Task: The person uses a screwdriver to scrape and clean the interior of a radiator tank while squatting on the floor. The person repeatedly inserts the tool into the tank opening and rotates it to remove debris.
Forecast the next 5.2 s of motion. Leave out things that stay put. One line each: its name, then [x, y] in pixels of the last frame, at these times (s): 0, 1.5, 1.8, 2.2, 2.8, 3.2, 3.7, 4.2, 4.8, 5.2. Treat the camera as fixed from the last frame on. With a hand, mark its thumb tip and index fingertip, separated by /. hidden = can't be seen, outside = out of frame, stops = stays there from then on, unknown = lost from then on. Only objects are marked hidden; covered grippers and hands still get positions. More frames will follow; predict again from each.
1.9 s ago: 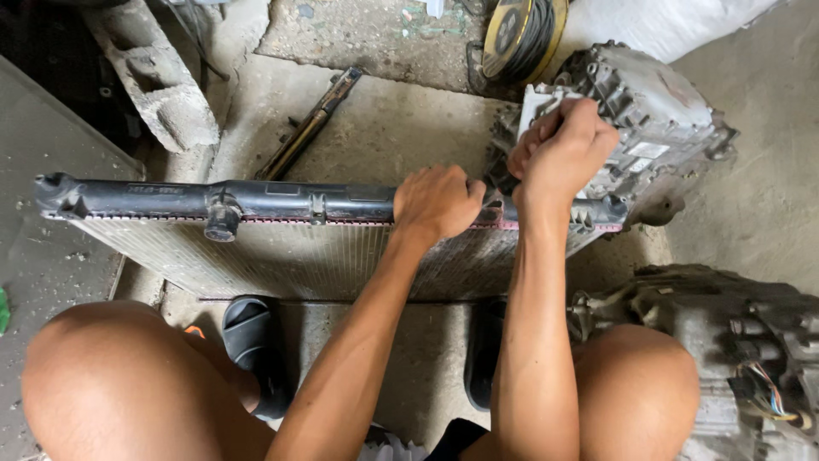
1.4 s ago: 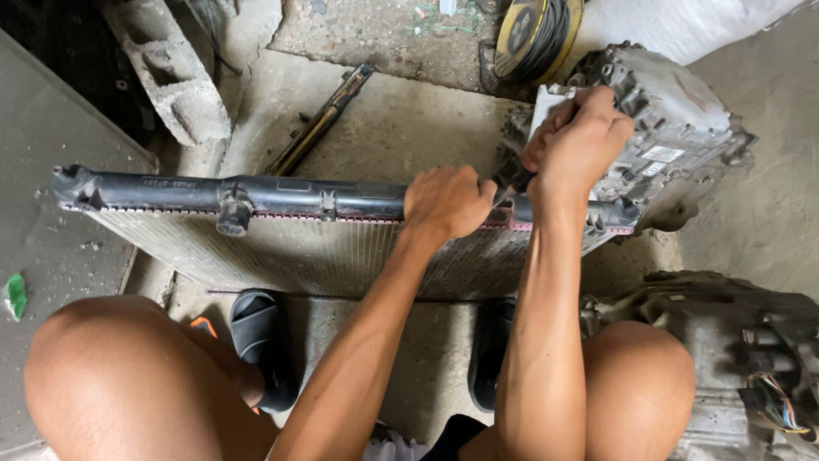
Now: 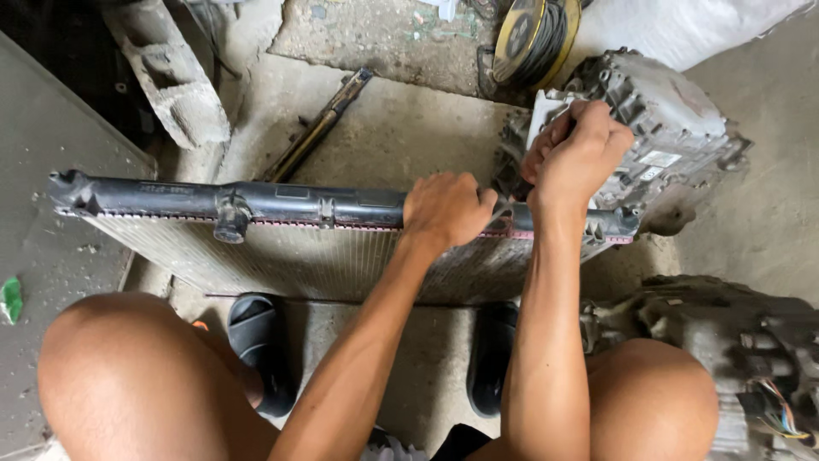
black and red screwdriver: [530, 177] [547, 196] [546, 194] [545, 187] [559, 221] [545, 217] [554, 196] [551, 195] [552, 195] [564, 200]
right hand: [594, 97]/[568, 137] [628, 138]/[602, 161] [630, 135]/[603, 159] [630, 123]/[604, 148] [654, 198]/[628, 214] [634, 196]/[601, 215] [640, 151]/[615, 172] [628, 147]/[612, 172] [644, 151]/[616, 172] [654, 164]/[618, 179]

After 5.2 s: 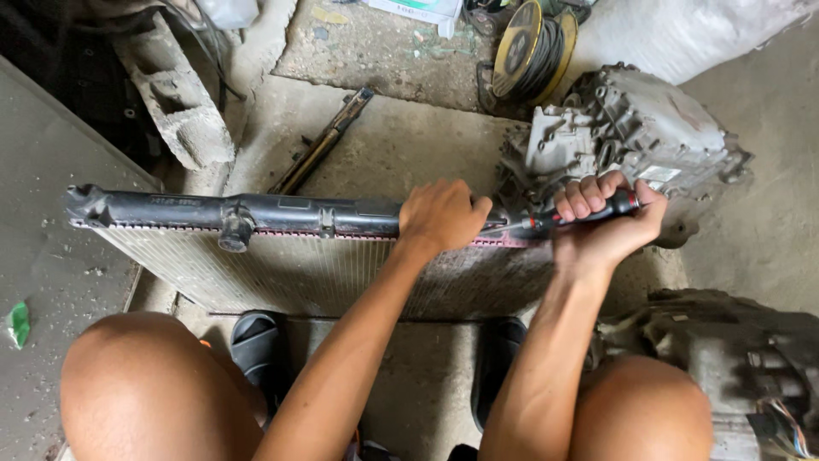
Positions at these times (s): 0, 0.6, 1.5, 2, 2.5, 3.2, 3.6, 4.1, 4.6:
right hand: [649, 180]/[614, 195] [636, 180]/[618, 214] [640, 186]/[617, 215] [658, 194]/[625, 217] [646, 194]/[622, 215] [643, 191]/[614, 214] [634, 184]/[609, 208] [645, 181]/[606, 206] [645, 193]/[608, 219]

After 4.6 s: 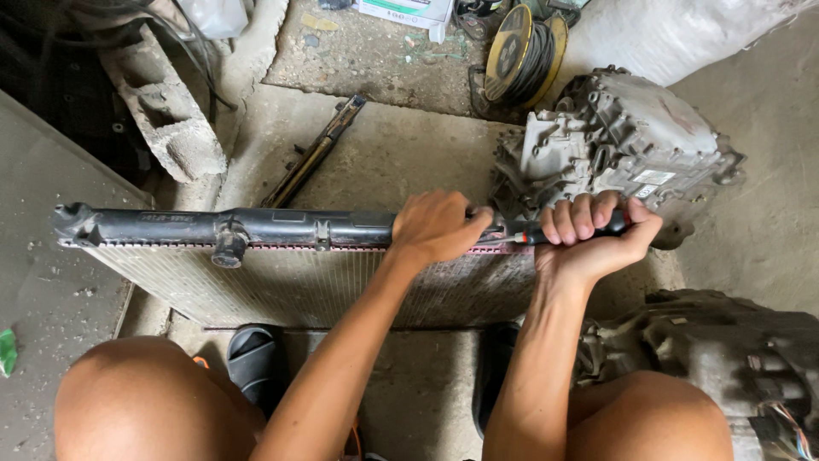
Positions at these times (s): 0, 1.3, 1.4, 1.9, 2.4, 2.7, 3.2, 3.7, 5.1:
black and red screwdriver: [546, 232] [558, 224] [558, 224] [550, 229] [549, 227] [548, 226] [567, 238] [534, 243] [515, 239]
left hand: [495, 214]/[467, 224] [488, 251]/[476, 218] [489, 254]/[476, 227] [490, 256]/[477, 225] [492, 255]/[477, 222] [491, 255]/[475, 223] [501, 229]/[471, 219] [493, 211]/[465, 226] [469, 195]/[441, 231]
right hand: [642, 199]/[606, 225] [641, 190]/[599, 211] [639, 188]/[608, 210] [636, 188]/[613, 220] [634, 188]/[612, 212] [635, 189]/[611, 209] [659, 205]/[626, 220] [607, 210]/[553, 238] [572, 212]/[531, 241]

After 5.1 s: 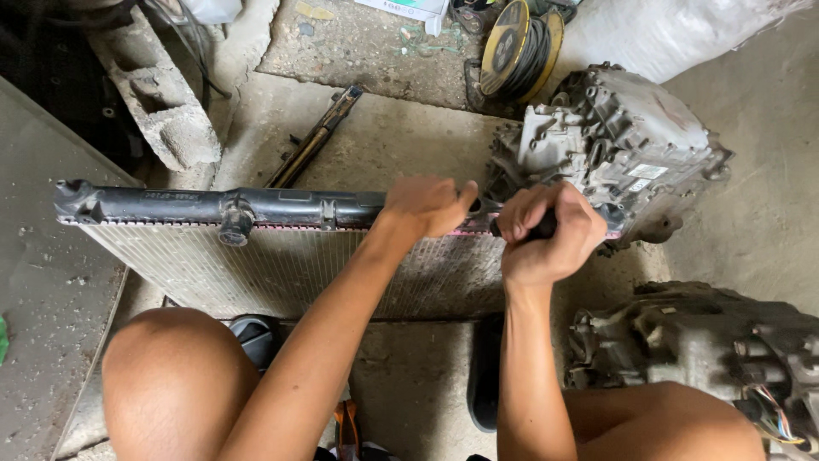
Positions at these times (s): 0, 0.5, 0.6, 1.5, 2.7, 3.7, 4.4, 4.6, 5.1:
black and red screwdriver: [522, 225] [540, 213] [541, 217] [510, 210] [538, 206] [527, 244] [506, 207] [505, 202] [503, 201]
right hand: [580, 198]/[537, 228] [605, 176]/[571, 204] [608, 188]/[570, 215] [561, 175]/[525, 206] [613, 162]/[578, 185] [589, 226]/[553, 248] [550, 172]/[527, 209] [554, 162]/[531, 200] [550, 158]/[517, 194]

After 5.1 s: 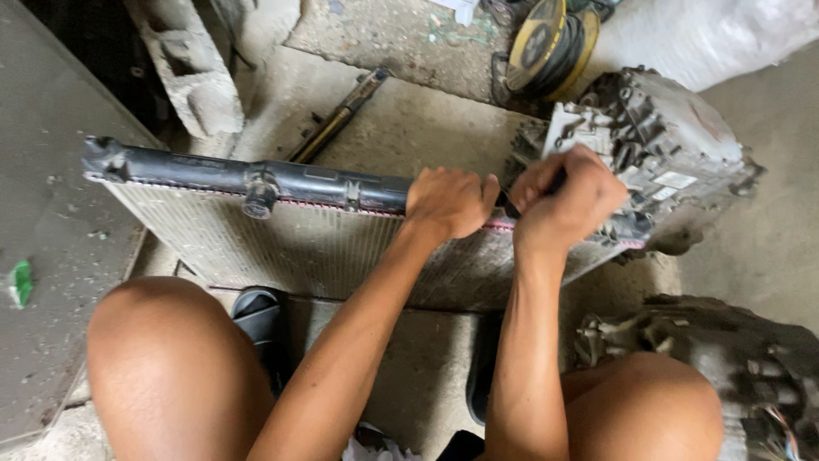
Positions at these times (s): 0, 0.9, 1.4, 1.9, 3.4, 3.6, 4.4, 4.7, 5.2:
black and red screwdriver: [531, 193] [549, 207] [548, 191] [536, 218] [535, 222] [534, 224] [540, 234] [556, 235] [539, 229]
left hand: [492, 175]/[467, 206] [507, 190]/[460, 221] [506, 188]/[462, 209] [501, 181]/[455, 204] [502, 182]/[459, 209] [499, 189]/[455, 219] [496, 195]/[438, 210] [497, 196]/[439, 218] [499, 195]/[443, 218]
right hand: [585, 153]/[546, 188] [614, 173]/[575, 205] [607, 150]/[573, 184] [584, 195]/[555, 220] [579, 200]/[545, 224] [583, 203]/[550, 228] [584, 217]/[548, 239] [622, 216]/[582, 236] [591, 208]/[556, 235]

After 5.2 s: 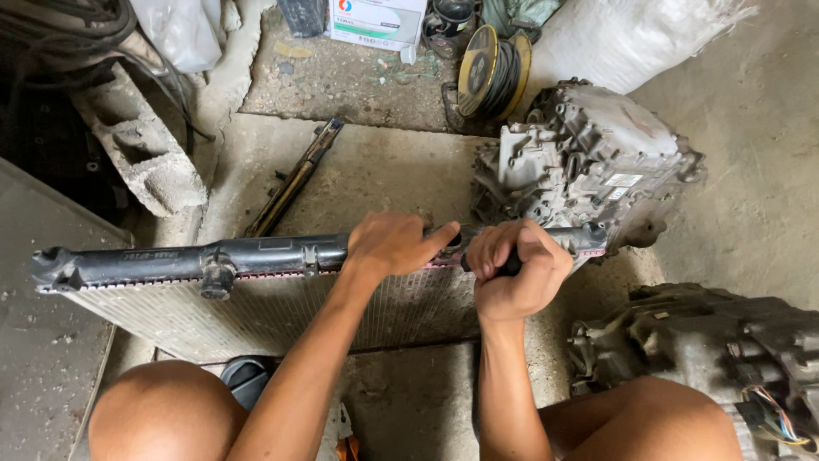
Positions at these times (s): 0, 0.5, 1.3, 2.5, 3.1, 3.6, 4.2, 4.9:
black and red screwdriver: [490, 262] [465, 225] [488, 255] [449, 202] [446, 198] [445, 194] [446, 186] [450, 192]
left hand: [456, 229]/[410, 258] [445, 218]/[418, 262] [440, 269]/[408, 248] [441, 249]/[414, 221] [442, 245]/[410, 219] [441, 241]/[409, 217] stops
right hand: [533, 236]/[508, 266] [491, 181]/[469, 215] [533, 221]/[506, 252] [464, 128]/[447, 172] [462, 115]/[448, 164] [461, 108]/[442, 154] [463, 102]/[445, 146] [463, 104]/[452, 156]

